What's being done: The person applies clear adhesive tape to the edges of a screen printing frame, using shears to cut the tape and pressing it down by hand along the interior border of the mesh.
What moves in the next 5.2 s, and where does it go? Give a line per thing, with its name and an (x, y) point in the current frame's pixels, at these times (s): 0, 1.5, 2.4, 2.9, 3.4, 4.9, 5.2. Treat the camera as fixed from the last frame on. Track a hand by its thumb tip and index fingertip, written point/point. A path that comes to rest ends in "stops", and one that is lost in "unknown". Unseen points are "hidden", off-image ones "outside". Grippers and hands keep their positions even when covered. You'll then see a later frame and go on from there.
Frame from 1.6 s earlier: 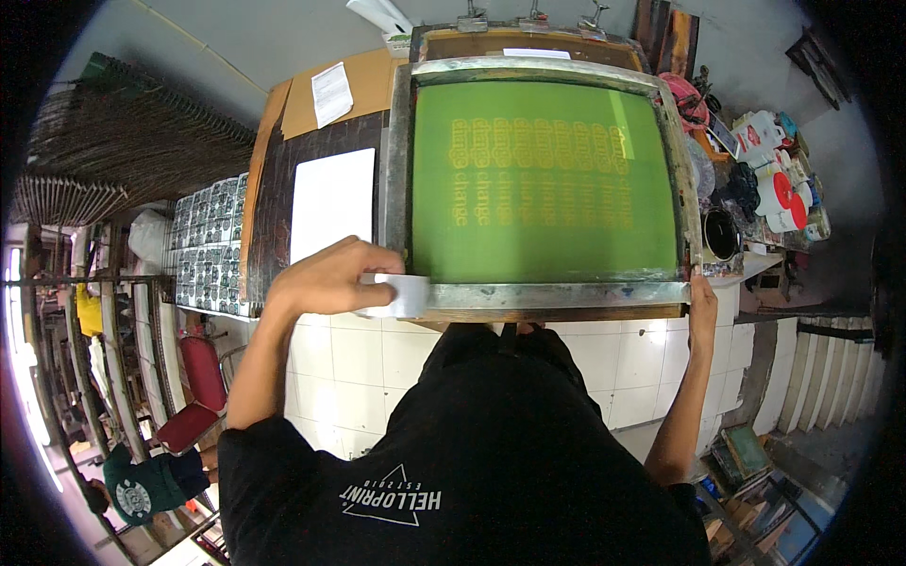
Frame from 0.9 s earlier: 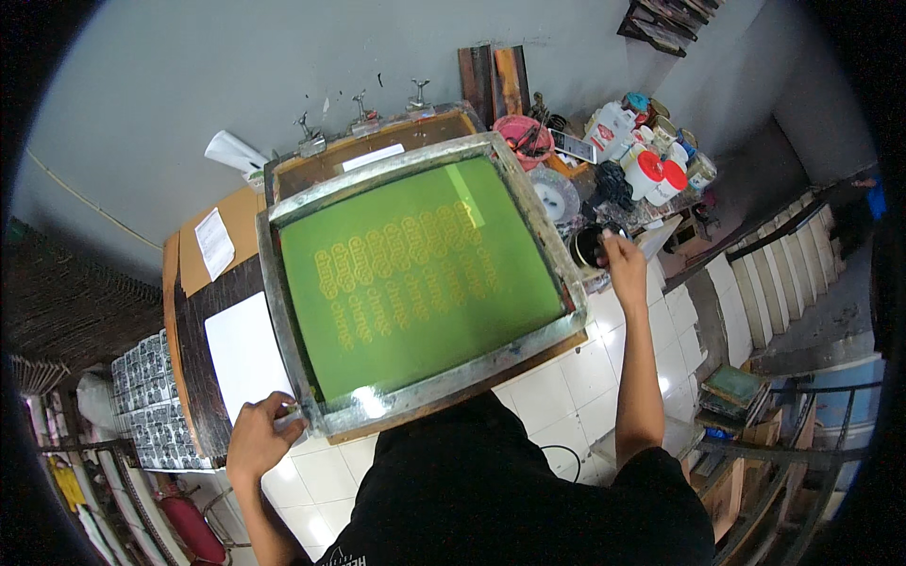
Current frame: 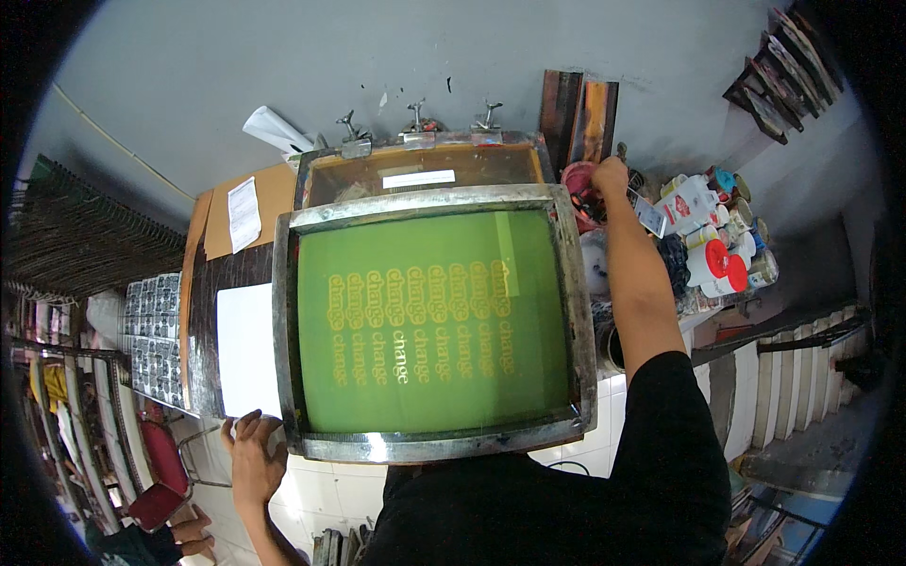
roll of clear tape: (255, 429) (279, 433) (299, 432) (296, 431) (272, 431) (559, 357) (548, 351)
red-handled shears: hidden (422, 479) (331, 459) (331, 452) (376, 410) (595, 330) (590, 329)
strip of clear tape: (436, 444) (439, 419) (453, 408) (461, 413) stops
left hand: (282, 448)/(278, 426) (288, 453)/(287, 419) (294, 447)/(289, 421) (291, 443)/(284, 427) (280, 454)/(279, 418) (570, 381)/(563, 335) (557, 377)/(558, 330)
right hand: (598, 165)/(603, 169) (422, 497)/(421, 463) (334, 485)/(343, 471) (331, 476)/(348, 465) (368, 430)/(401, 414) (571, 348)/(592, 342) (562, 340)/(573, 330)

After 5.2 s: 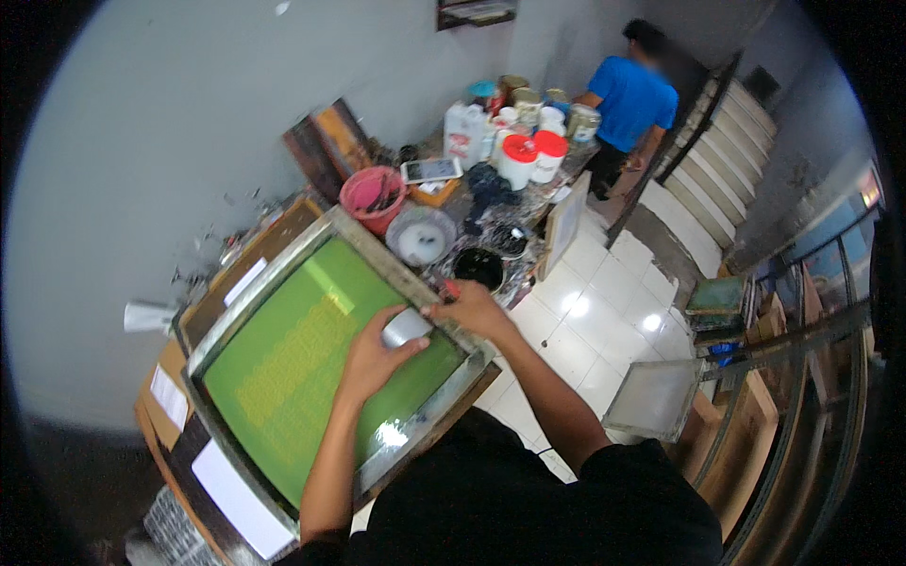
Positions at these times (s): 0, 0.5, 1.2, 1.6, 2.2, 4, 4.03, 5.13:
roll of clear tape: (405, 328) (262, 467) (251, 488) (259, 481) (267, 484) (259, 520) (257, 518) (272, 413)
red-handled shears: (444, 289) (472, 274) (319, 452) (293, 490) (325, 486) (386, 164) (379, 163) hidden
strip of clear tape: hidden (381, 378) (337, 423) (344, 419) (359, 414) (359, 414) (359, 414) (363, 453)
left hand: (426, 342)/(403, 308) (265, 468)/(268, 447) (264, 508)/(242, 471) (269, 503)/(249, 470) (278, 497)/(256, 477) (285, 528)/(247, 497) (284, 524)/(245, 494) (301, 431)/(278, 394)
right hand: (423, 314)/(437, 300) (454, 297)/(464, 293) (335, 470)/(330, 445) (309, 509)/(308, 489) (312, 498)/(313, 483) (377, 161)/(394, 146) (367, 169)/(381, 153) (310, 527)/(298, 513)

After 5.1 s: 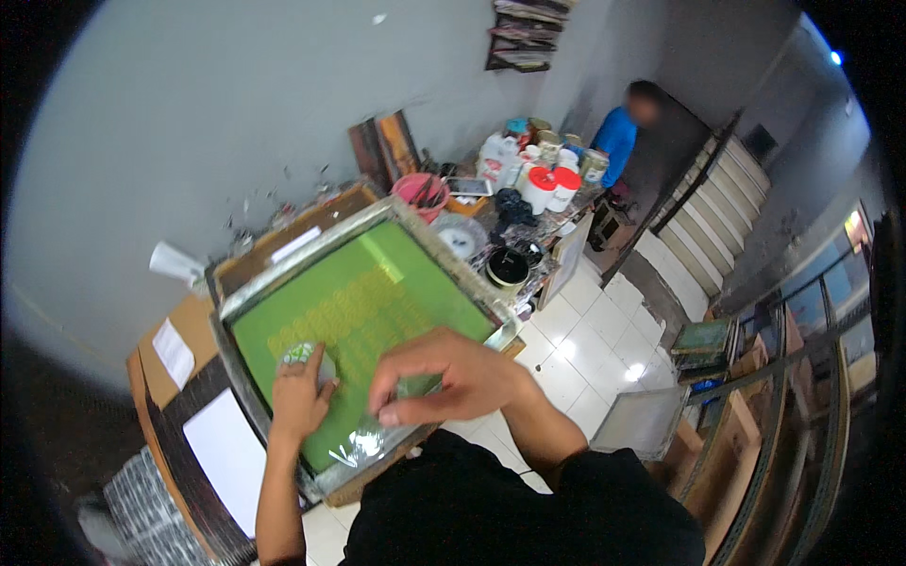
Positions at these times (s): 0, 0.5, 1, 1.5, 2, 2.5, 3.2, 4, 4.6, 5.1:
roll of clear tape: (307, 365) (318, 356) (326, 362) stops
strip of clear tape: (425, 379) (476, 313) (424, 338) (396, 383) (396, 372) (332, 286) (321, 269) (314, 264) stops
left hand: (335, 384)/(320, 345) (346, 389)/(325, 350) (303, 447)/(295, 436) (315, 480)/(302, 470) (293, 461)/(281, 444) (235, 356)/(227, 348) (230, 326)/(228, 328) (234, 323)/(231, 325) (234, 330)/(232, 328) (235, 334)/(229, 329)
right hand: (392, 420)/(381, 406) (406, 409)/(392, 400) (347, 443)/(339, 428) (470, 296)/(449, 276) (495, 281)/(486, 277) (446, 224)/(442, 220) (402, 213)/(403, 210) (403, 210)/(408, 208) (405, 219)/(404, 217) (398, 220)/(403, 209)

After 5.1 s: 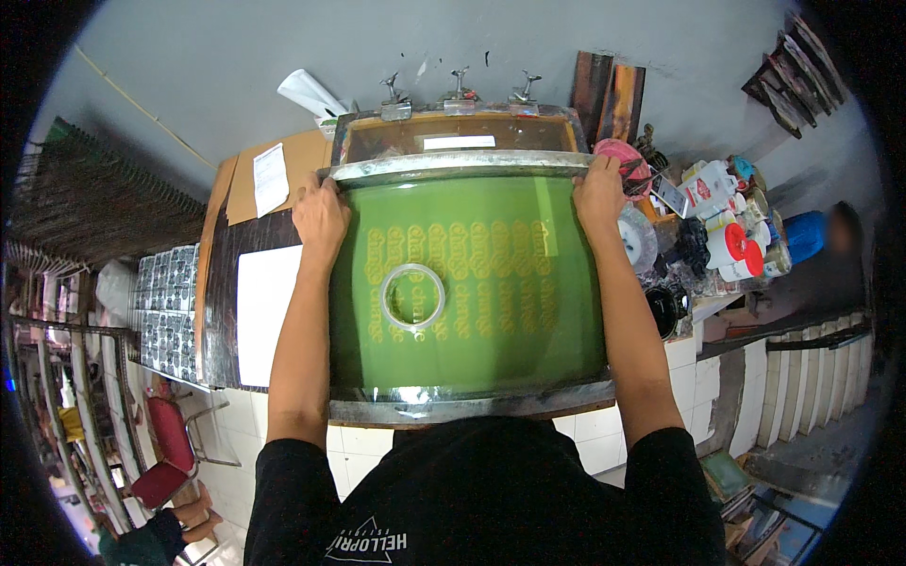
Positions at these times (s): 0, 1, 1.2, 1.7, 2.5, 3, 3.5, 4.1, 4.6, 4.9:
left hand: (335, 199)/(330, 191) (388, 220)/(384, 206) (418, 224)/(415, 208) (433, 195)/(434, 188) (373, 193)/(348, 153) (340, 197)/(349, 157) (313, 204)/(322, 161) (350, 392)/(342, 389) (331, 398)/(331, 393) (332, 396)/(331, 393)
right hand: (581, 177)/(593, 169) (532, 201)/(538, 180) (490, 216)/(490, 192) (475, 206)/(473, 188) (532, 201)/(544, 181) (475, 199)/(478, 185) (567, 227)/(572, 233) (621, 363)/(623, 357) (630, 367)/(626, 359) (650, 389)/(650, 383)

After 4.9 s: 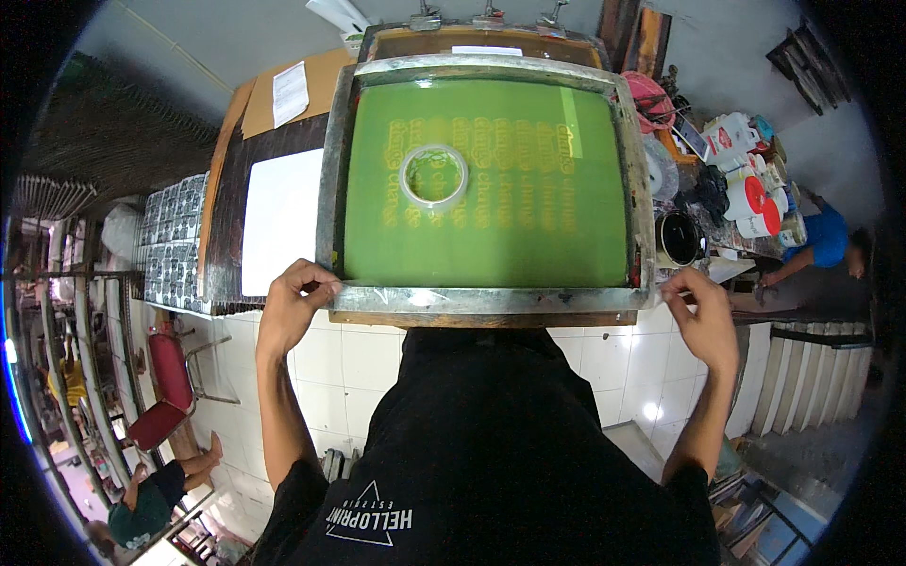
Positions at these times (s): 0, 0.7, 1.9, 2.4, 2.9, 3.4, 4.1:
left hand: (336, 288)/(335, 286) (336, 295)/(336, 292) (333, 283)/(331, 283) (337, 282)/(337, 277) (341, 281)/(341, 276) (342, 273)/(341, 267) (457, 316)/(462, 249)
right hand: (675, 300)/(675, 293) (655, 314)/(653, 303) (640, 288)/(643, 287) (636, 279)/(636, 280) (628, 285)/(634, 281) (630, 286)/(631, 278) (527, 318)/(533, 273)

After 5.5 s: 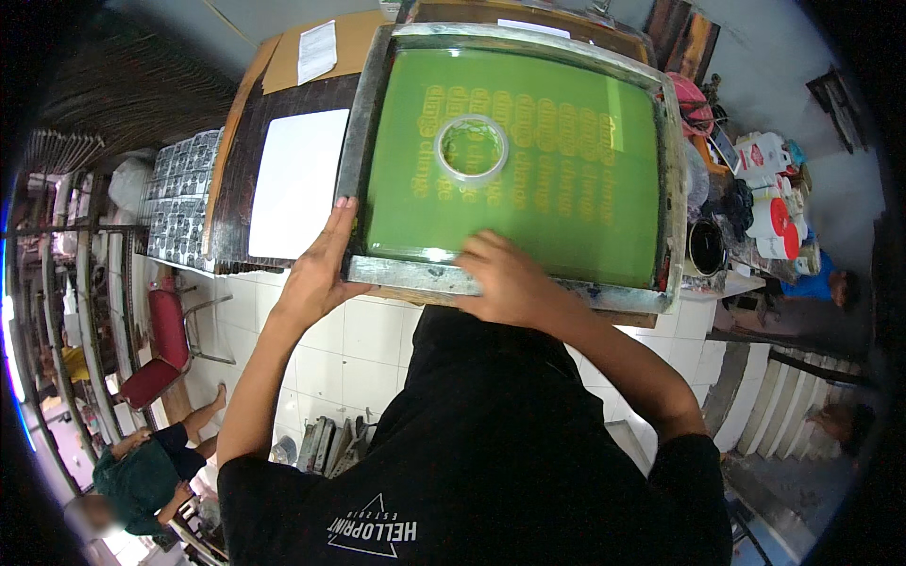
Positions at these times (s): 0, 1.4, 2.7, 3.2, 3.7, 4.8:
roll of clear tape: (471, 149) (466, 143) (598, 283) (575, 298) (572, 287) (636, 103)
green-mesh screen printing frame: (517, 158) (517, 158) (529, 160) (525, 164) (539, 144) (513, 137)
left hand: (367, 287)/(350, 199) (501, 183)/(504, 133) (521, 63)/(508, 26) (497, 55)/(477, 29) (497, 14)/outside (388, 125)/(366, 112)
right hand: (463, 301)/(463, 267) (602, 272)/(625, 235) (639, 292)/(633, 287) (619, 311)/(608, 304) (614, 304)/(606, 295) (675, 111)/(666, 105)

